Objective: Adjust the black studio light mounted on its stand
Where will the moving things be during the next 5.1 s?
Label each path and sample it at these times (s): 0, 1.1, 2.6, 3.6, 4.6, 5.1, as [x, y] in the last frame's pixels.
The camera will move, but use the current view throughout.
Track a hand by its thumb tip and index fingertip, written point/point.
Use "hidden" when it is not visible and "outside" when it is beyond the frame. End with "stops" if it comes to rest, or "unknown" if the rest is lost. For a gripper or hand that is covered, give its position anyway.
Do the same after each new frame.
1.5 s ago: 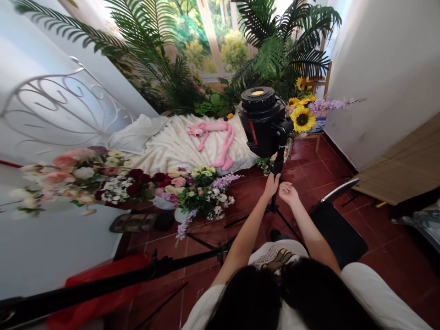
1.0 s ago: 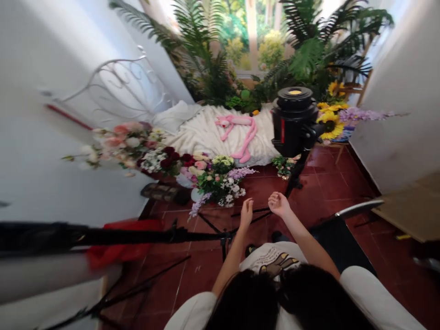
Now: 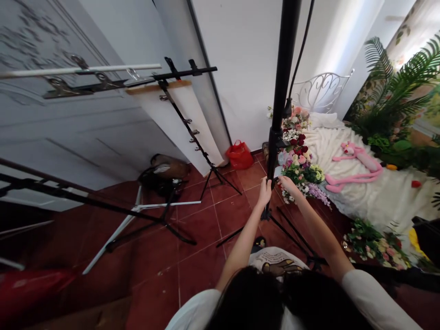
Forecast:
black LED studio light with red stripe: [429, 238] [429, 238] [429, 238] [429, 238] [429, 238] outside
left hand: [270, 180]/[272, 177] [269, 180]/[271, 178] [273, 184]/[270, 178] [274, 184]/[270, 178] [385, 267]/[387, 264] [400, 281]/[392, 279]
right hand: [278, 176]/[278, 180] [277, 183]/[277, 176] [270, 184]/[271, 172] unknown

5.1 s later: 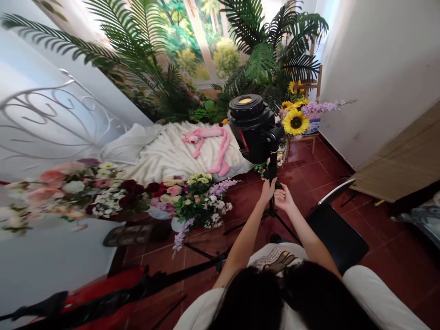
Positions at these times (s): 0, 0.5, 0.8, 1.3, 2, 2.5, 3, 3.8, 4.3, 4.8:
black LED studio light with red stripe: [252, 127] [253, 127] [253, 127] [254, 120] [247, 58] [245, 59] [244, 59] [257, 60] hidden hidden
left hand: [275, 178]/[275, 179] [275, 178]/[275, 179] [276, 178]/[276, 178] [274, 179]/[274, 174] [273, 178]/[273, 174] [273, 178]/[274, 177] [274, 178]/[274, 176] [246, 202]/[250, 199] [151, 297]/[163, 281] [129, 296]/[131, 284]
right hand: [281, 184]/[285, 192] [277, 191]/[285, 190] [275, 186]/[280, 177] [266, 173]/[266, 172] [267, 158]/[270, 154] [277, 187]/[278, 196] [279, 188]/[285, 189] [259, 204]/[263, 204] [171, 252]/[174, 255] [143, 268]/[146, 269]

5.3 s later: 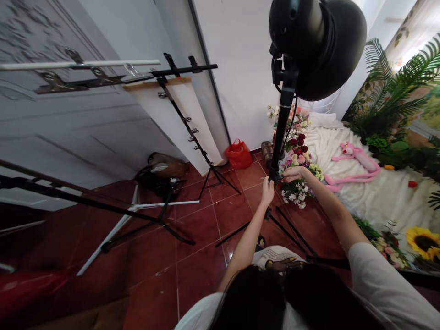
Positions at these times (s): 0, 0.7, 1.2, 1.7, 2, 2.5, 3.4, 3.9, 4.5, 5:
black studio lamp with dome reflector: [316, 44] [309, 46] [312, 46] [314, 47] [335, 24] hidden hidden hidden hidden hidden
left hand: [272, 179]/[274, 177] [271, 180]/[272, 177] [271, 180]/[273, 177] [273, 181]/[273, 176] [272, 181]/[272, 175] [272, 180]/[271, 176] [272, 181]/[273, 178] [272, 181]/[273, 178] [288, 207]/[287, 206] [392, 266]/[394, 267]
right hand: [279, 177]/[281, 176] [281, 179]/[280, 178] [279, 178]/[277, 175] [267, 178]/[268, 170] [265, 159]/[267, 160] [276, 170]/[275, 161] [278, 173]/[278, 172] unknown

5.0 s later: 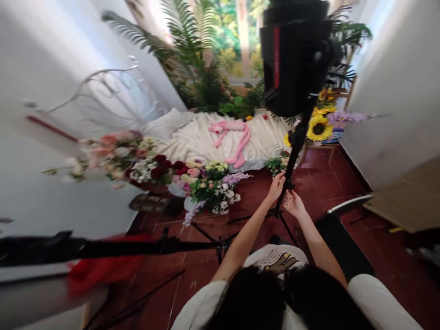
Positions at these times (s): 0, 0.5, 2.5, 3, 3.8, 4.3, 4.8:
black LED studio light with red stripe: [296, 57] [285, 60] [280, 121] [279, 130] [282, 127] stops
right hand: [289, 190]/[286, 191] [294, 185]/[297, 193] [285, 168]/[289, 161] [284, 169]/[288, 162] [293, 192]/[296, 187] [293, 191]/[296, 188] [292, 198]/[292, 189]

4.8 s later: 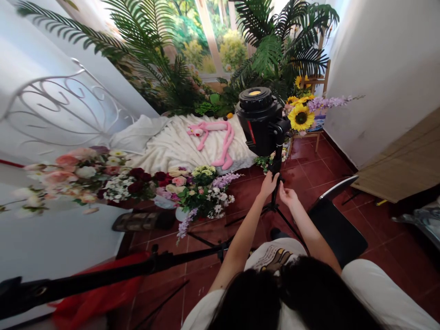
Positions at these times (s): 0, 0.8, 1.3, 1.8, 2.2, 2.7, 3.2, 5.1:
black LED studio light with red stripe: [261, 121] [254, 150] stops
left hand: [278, 174]/[277, 172] [150, 258]/[165, 249] [138, 273]/[140, 262] [141, 269]/[145, 259] [141, 269]/[145, 259] [140, 271]/[146, 260] [144, 268]/[140, 263] [154, 258]/[147, 260]
right hand: [282, 190]/[281, 182] [201, 219]/[199, 220] [138, 252]/[153, 247] [147, 250]/[147, 248] [154, 255]/[148, 250] outside outside [139, 252]/[162, 247]

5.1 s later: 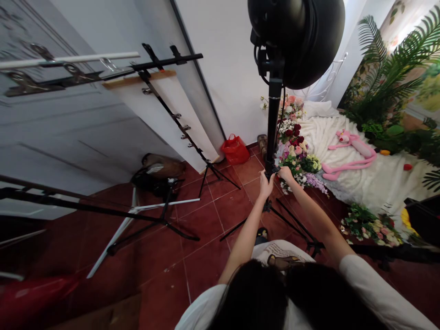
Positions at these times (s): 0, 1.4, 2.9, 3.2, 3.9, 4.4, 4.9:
black LED studio light with red stripe: [423, 220] outside outside outside outside outside outside
left hand: [273, 174]/[269, 170] [390, 255]/[385, 255] [386, 254]/[389, 249] [386, 252]/[388, 248] [389, 253]/[390, 251] [388, 252]/[389, 250] [386, 252]/[387, 248]
right hand: [274, 165]/[277, 174] [387, 267]/[380, 276] [408, 237]/[403, 238] outside/[439, 239] [386, 267]/[380, 275] [386, 267]/[384, 272] [375, 264]/[379, 269]

